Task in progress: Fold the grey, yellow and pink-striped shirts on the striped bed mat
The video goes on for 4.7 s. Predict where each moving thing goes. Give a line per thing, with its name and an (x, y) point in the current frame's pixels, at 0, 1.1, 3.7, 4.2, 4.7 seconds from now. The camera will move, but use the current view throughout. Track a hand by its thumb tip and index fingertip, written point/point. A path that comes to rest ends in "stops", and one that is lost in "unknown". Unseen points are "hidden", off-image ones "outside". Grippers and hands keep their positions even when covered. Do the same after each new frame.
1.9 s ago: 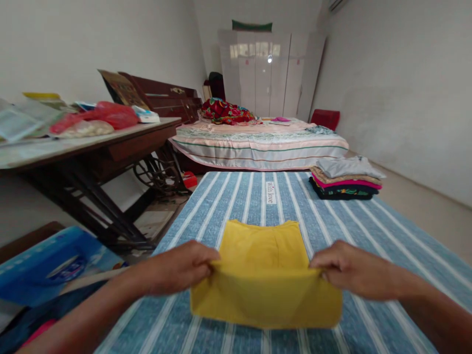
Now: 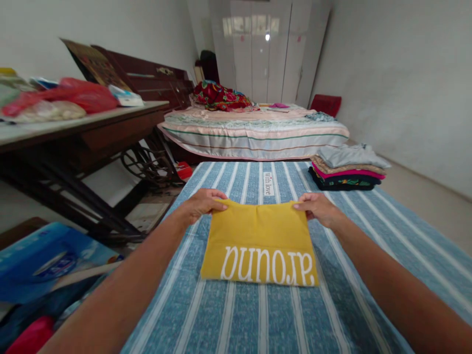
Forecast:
yellow T-shirt: (260, 242) (267, 291) (256, 284) (269, 306) (271, 313)
left hand: (228, 208)/(226, 200) (196, 351)/(210, 331) unknown
right hand: (292, 206)/(301, 205) outside (173, 277)/(178, 273) (243, 225)/(239, 230) (321, 236)/(321, 230)

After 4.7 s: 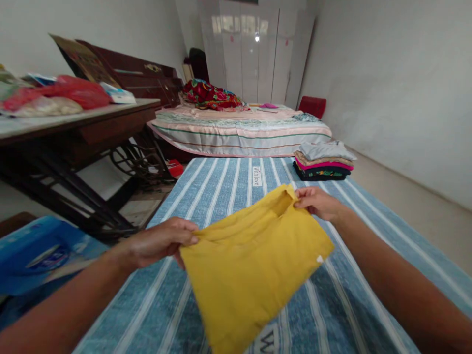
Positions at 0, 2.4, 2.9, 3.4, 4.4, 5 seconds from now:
yellow T-shirt: (252, 264) (328, 129) (323, 142) (326, 142) (322, 147) (322, 147)
left hand: (202, 237)/(210, 245) (301, 135)/(301, 130) (301, 142)/(300, 140) (298, 147)/(297, 147) (273, 191)/(271, 192) (249, 224)/(249, 215)

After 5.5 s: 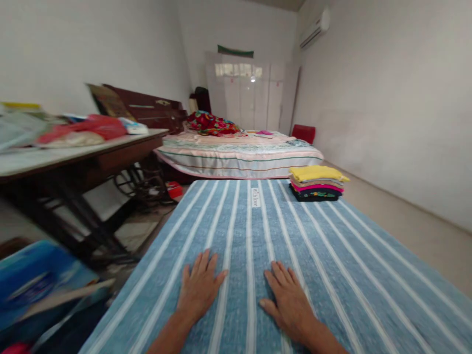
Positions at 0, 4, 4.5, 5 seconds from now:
pink-striped pale collared shirt: hidden (194, 301) (218, 301) (256, 325)
left hand: (221, 274)/(216, 258) (240, 261)/(242, 256) (260, 290)/(259, 302) (255, 256)/(251, 261)
right hand: (261, 304)/(265, 275) (252, 329)/(243, 306) (303, 296)/(298, 291) (329, 265)/(314, 269)

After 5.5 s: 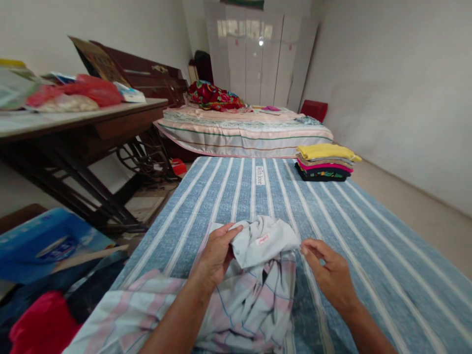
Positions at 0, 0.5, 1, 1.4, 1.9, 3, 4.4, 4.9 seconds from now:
pink-striped pale collared shirt: (236, 290) (238, 296) (243, 286) (244, 285) (246, 286) (247, 290) (241, 289) (243, 287)
left hand: (246, 229)/(247, 225) (256, 227)/(257, 225) (260, 229)/(255, 218) (261, 235)/(252, 222) (261, 235)/(259, 228) (263, 239)/(258, 228) (256, 227)/(254, 211) (260, 253)/(266, 263)
right hand: (305, 250)/(300, 247) (272, 261)/(263, 234) (284, 252)/(273, 246) (292, 250)/(288, 261) (293, 262)/(289, 262) (281, 254)/(280, 256) (277, 268)/(295, 284) (281, 268)/(292, 285)

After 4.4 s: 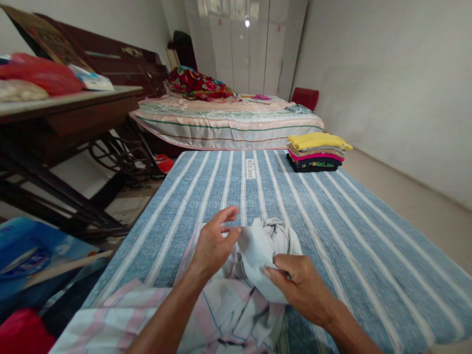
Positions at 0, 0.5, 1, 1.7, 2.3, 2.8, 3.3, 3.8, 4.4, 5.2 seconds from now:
pink-striped pale collared shirt: (229, 299) (230, 297) (228, 301) (224, 304) (207, 315) (205, 319) (202, 319) (196, 322) (207, 309) (217, 306)
left hand: (243, 229)/(241, 211) (249, 257)/(254, 269) (236, 260)/(247, 266) (242, 278)/(254, 273) (233, 276)/(235, 280) (247, 284)/(248, 287) (223, 288)/(227, 291) (243, 285)/(239, 291) (212, 265)/(223, 264) (229, 285)/(224, 294)
right hand: (267, 271)/(287, 286) (271, 271)/(284, 287) (261, 274)/(271, 288) (263, 277)/(281, 292) (261, 284)/(284, 292) (255, 279)/(270, 288) (258, 279)/(264, 288) (258, 276)/(263, 283) (257, 256)/(258, 264) (266, 266)/(261, 272)

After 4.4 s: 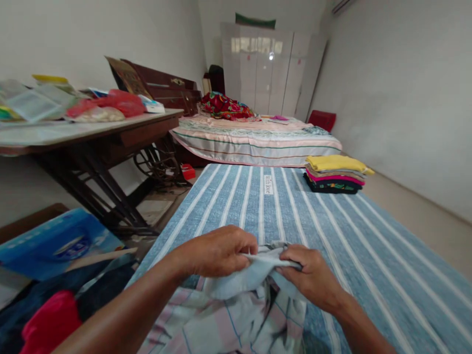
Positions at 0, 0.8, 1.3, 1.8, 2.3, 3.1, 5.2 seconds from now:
pink-striped pale collared shirt: (236, 307) (244, 307) (248, 305) (254, 298) (250, 296) (255, 300) (254, 264)
left hand: (243, 266)/(251, 268) (257, 287)/(251, 296) (252, 266)/(253, 273) (274, 266)/(267, 279) (266, 257)/(257, 268) (275, 262)/(256, 274) unknown
right hand: (280, 266)/(281, 274) (288, 278)/(283, 283) (285, 274)/(282, 278) (285, 273)/(282, 271) (291, 265)/(280, 259) (304, 248)/(306, 268) (299, 242)/(293, 247)

